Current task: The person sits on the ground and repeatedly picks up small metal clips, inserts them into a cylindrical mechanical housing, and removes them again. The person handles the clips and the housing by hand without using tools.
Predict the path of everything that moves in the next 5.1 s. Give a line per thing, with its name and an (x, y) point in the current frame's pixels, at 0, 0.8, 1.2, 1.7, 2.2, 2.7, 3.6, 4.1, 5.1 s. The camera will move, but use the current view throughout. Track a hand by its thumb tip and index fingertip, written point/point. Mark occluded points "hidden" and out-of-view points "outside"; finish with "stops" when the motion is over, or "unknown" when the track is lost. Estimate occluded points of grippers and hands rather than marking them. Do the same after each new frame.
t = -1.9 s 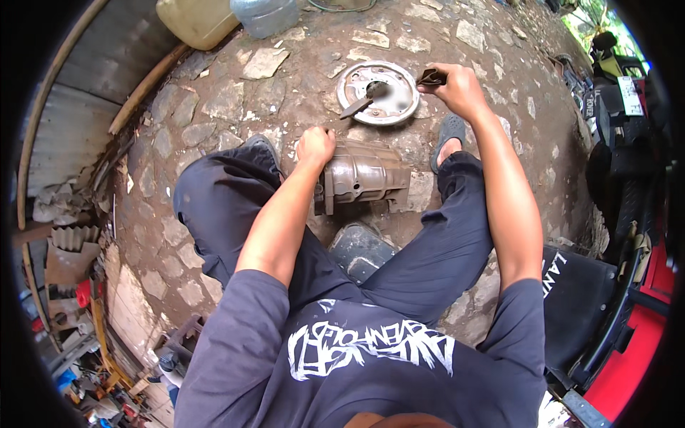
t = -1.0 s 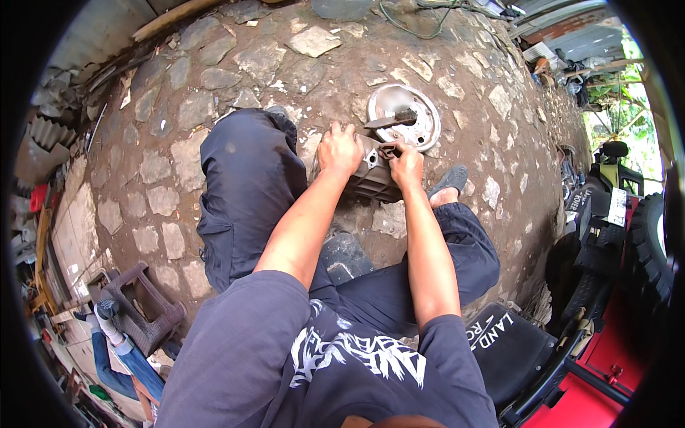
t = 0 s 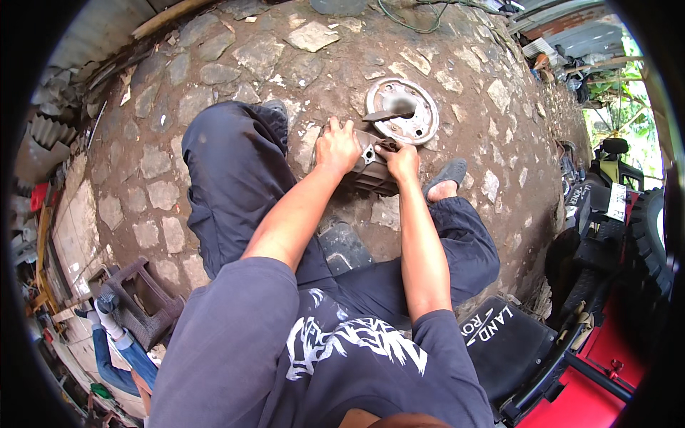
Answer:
ribbed cylindrical metal housing: (364, 164) (360, 177) (349, 183) (356, 182) (355, 186) stops
folded brown sandpaper strip: (387, 147) (402, 163) (387, 165) (405, 160) (388, 116) (365, 156) (349, 154) (344, 149) (420, 143)
left hand: (353, 135)/(347, 127) (347, 172)/(340, 156) (331, 163)/(318, 153) (333, 159)/(317, 156) (332, 150)/(314, 155) (329, 148)/(311, 155) (325, 145)/(315, 156) (325, 145)/(316, 152) (317, 117)/(312, 117)
right hand: (375, 147)/(386, 141) (390, 156)/(398, 154) (378, 157)/(387, 158) (397, 148)/(403, 148) (374, 113)/(379, 107) (361, 164)/(363, 155) (346, 157)/(347, 146) (335, 155)/(342, 145) (409, 153)/(414, 140)

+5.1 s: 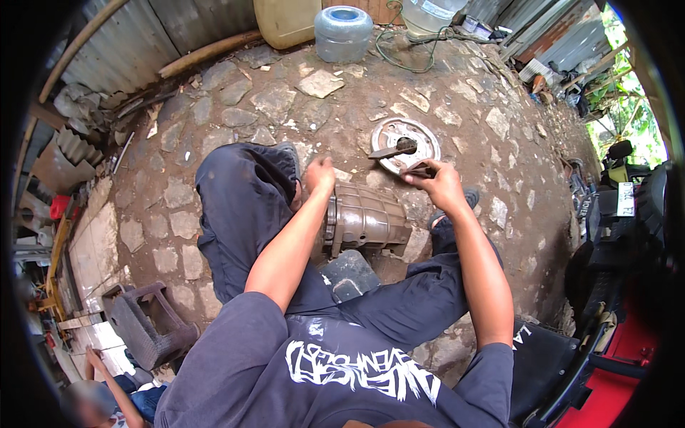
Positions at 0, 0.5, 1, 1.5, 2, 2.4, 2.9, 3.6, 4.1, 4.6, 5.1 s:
folded brown sandpaper strip: (417, 170) (405, 143) (403, 124) (411, 130) (420, 129) (422, 130) (424, 129) (424, 133) (422, 132) (424, 132) (431, 137)
left hand: (328, 156)/(324, 157) (389, 145)/(394, 129) (397, 123)/(396, 114) (407, 125)/(405, 121) (414, 126)/(418, 121) (420, 137)/(430, 121) (422, 134)/(425, 121) (422, 126)/(422, 122) (417, 124)/(413, 121) (422, 124)/(422, 119) (427, 139)/(431, 132)
right hand: (407, 180)/(412, 169) (408, 146)/(409, 139) (405, 131)/(407, 131) (409, 137)/(413, 134) (420, 136)/(423, 135) (430, 136)/(431, 129) (429, 137)/(432, 130) (425, 139)/(429, 130) (425, 136)/(424, 129) (423, 143)/(426, 134) (433, 141)/(434, 134)

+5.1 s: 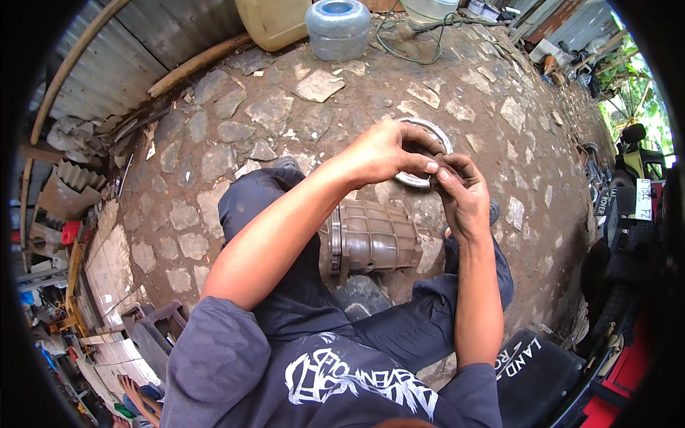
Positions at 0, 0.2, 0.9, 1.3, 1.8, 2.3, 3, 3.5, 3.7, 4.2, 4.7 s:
folded brown sandpaper strip: (440, 165) (442, 174) (469, 193) (477, 183) (452, 234) (366, 223) (367, 222) (371, 224) (366, 218) (374, 222) (371, 221)
left hand: (435, 170)/(439, 156) (430, 177)/(434, 161) (447, 192)/(454, 179) (474, 187)/(476, 167) (398, 248)/(415, 212) (343, 215)/(332, 217) (344, 222)/(335, 221) stops
right hand: (442, 170)/(443, 157) (438, 180)/(441, 166) (461, 199)/(464, 178) (478, 193)/(481, 176) (442, 236)/(445, 226) (364, 229)/(362, 222) (362, 231)/(364, 224) (368, 233)/(368, 226) (362, 228)/(362, 221) (371, 234)/(368, 228) (371, 233)/(369, 227)

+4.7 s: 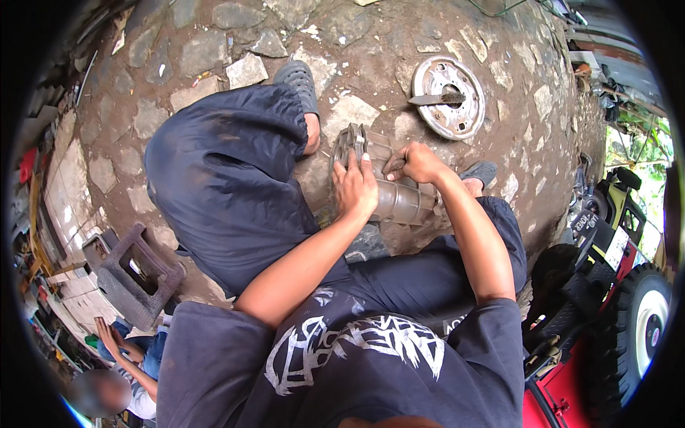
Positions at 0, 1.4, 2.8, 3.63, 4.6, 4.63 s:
folded brown sandpaper strip: (394, 165) (379, 143) (383, 150) (384, 149) (381, 147) (379, 145)
right hand: (391, 179)/(388, 169) (371, 150)/(380, 146) (372, 155)/(384, 143) (373, 152)/(383, 144) (379, 151)/(380, 145) (379, 151)/(379, 145)

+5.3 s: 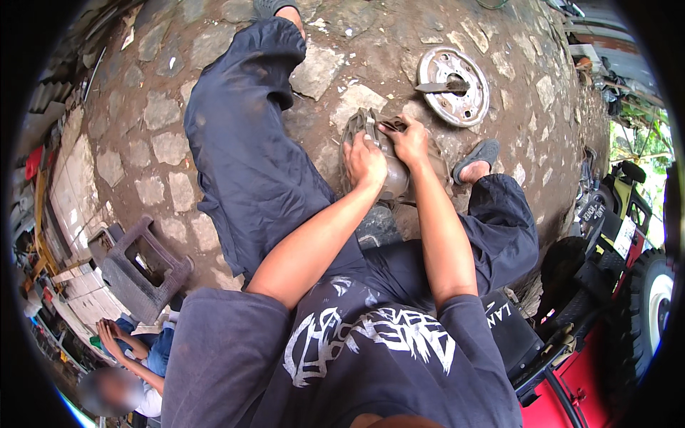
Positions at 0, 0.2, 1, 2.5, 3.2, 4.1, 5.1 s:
folded brown sandpaper strip: (392, 125) (400, 131) (396, 128) (393, 129) (400, 127) (436, 124) (490, 111)
left hand: (367, 135)/(363, 131) (365, 136)/(361, 132) (366, 136)/(362, 132) (363, 133)/(359, 130) (387, 119)/(373, 100) (448, 114)/(458, 81) (480, 107)/(466, 96)
right hand: (382, 127)/(393, 123) (389, 133)/(397, 129) (386, 133)/(395, 130) (383, 138)/(390, 133) (389, 132)/(397, 128) (431, 128)/(428, 119) (509, 127)/(501, 112)

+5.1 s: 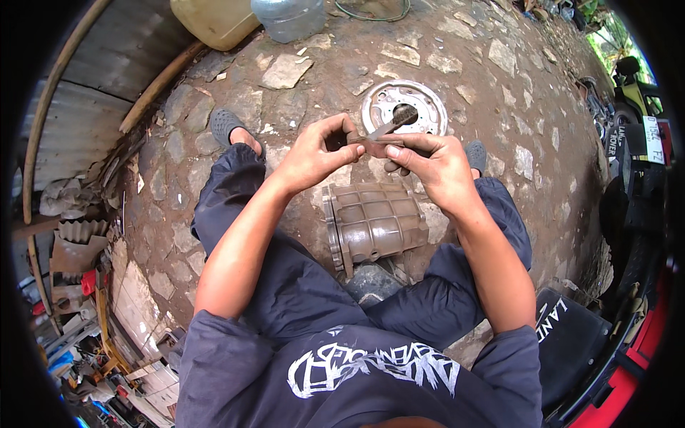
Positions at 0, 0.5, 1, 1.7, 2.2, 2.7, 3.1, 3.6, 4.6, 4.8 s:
folded brown sandpaper strip: (374, 146) (380, 147) (381, 146) (388, 160) (371, 163) (384, 147) (394, 145) (391, 143) (394, 146) (391, 150)
left hand: (363, 149)/(353, 146) (370, 147)/(369, 143) (382, 153)/(380, 145) (392, 164)/(389, 155) (376, 175)/(361, 149) (379, 162)/(379, 144) (377, 172)/(378, 149) (379, 161)/(379, 148) (378, 151)/(379, 144) (376, 155)/(378, 148)
right hand: (391, 150)/(383, 138) (391, 151)/(388, 142) (403, 146)/(400, 134) (410, 172)/(409, 154) (398, 183)/(394, 172) (394, 169)/(394, 156) (394, 177)/(394, 165) (394, 169)/(408, 130) (383, 163)/(391, 153) (380, 166)/(388, 157)

